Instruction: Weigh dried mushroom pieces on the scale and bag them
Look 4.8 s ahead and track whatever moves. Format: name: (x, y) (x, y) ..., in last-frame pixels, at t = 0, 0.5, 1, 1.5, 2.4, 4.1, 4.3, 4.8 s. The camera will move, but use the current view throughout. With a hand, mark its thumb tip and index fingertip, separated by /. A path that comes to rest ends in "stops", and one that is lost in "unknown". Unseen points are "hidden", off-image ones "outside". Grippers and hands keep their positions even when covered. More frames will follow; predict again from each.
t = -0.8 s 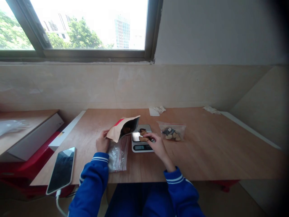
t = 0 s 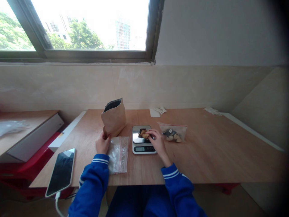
brown paper pouch with red label: (114, 119) (114, 119) (113, 118) (114, 118) (114, 119) (122, 133) stops
right hand: (149, 135)/(146, 134) (150, 131)/(148, 129) (141, 138)/(136, 138) (145, 135)/(140, 130) (148, 124)/(143, 122) unknown

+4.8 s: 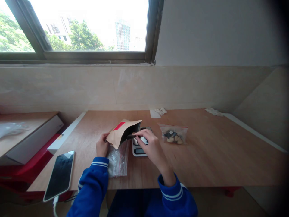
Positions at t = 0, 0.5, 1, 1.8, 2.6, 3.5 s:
brown paper pouch with red label: (121, 133) (115, 120) stops
dried mushroom slice: (131, 136) (147, 138) (143, 139) stops
right hand: (138, 138)/(135, 137) (149, 140)/(147, 141) (146, 140)/(144, 139) (148, 133)/(147, 132) (153, 131)/(152, 131) (156, 135)/(153, 133)

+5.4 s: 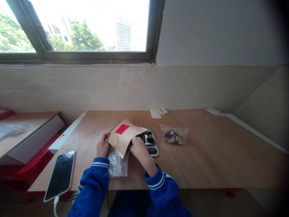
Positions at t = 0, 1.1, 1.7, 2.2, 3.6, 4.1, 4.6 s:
brown paper pouch with red label: (124, 135) (112, 119) stops
clear zip bag: (119, 164) (119, 164) (119, 164) (119, 164) (124, 154) (122, 144) (124, 145)
small dried mushroom piece: hidden (144, 130) (144, 130) (144, 130) (144, 130) (145, 129) (159, 130)
left hand: (111, 138)/(111, 134) (110, 137)/(109, 136) (109, 137)/(108, 134) (101, 139)/(102, 137) (115, 150)/(115, 149) (113, 143)/(115, 141) (115, 142)/(117, 140)
right hand: (130, 142)/(125, 139) (148, 132)/(146, 132) (150, 128)/(148, 130) (159, 134)/(154, 135) (138, 152)/(140, 149) (148, 129)/(149, 129) (157, 131)/(158, 128)

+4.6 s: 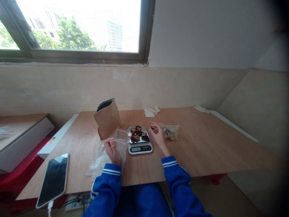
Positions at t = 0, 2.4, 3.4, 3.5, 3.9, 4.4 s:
left hand: (111, 142)/(113, 140) (112, 143)/(112, 139) (110, 138)/(108, 137) (110, 139)/(108, 137) (114, 141)/(111, 138) (114, 140)/(113, 136)
right hand: (150, 129)/(151, 127) (162, 143)/(158, 143) (148, 139)/(147, 134) (146, 139)/(146, 133) (147, 138)/(145, 135) (148, 138)/(146, 136)

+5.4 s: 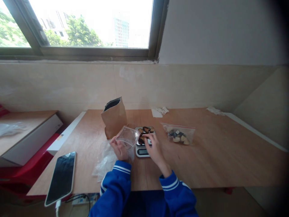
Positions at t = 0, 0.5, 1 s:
dried mushroom slice: (142, 139) (127, 143) (128, 142)
dark dried mushroom piece: (149, 137) (146, 136) (145, 127)
right hand: (146, 139)/(143, 135) (146, 145)/(140, 144) (147, 132)/(145, 130)

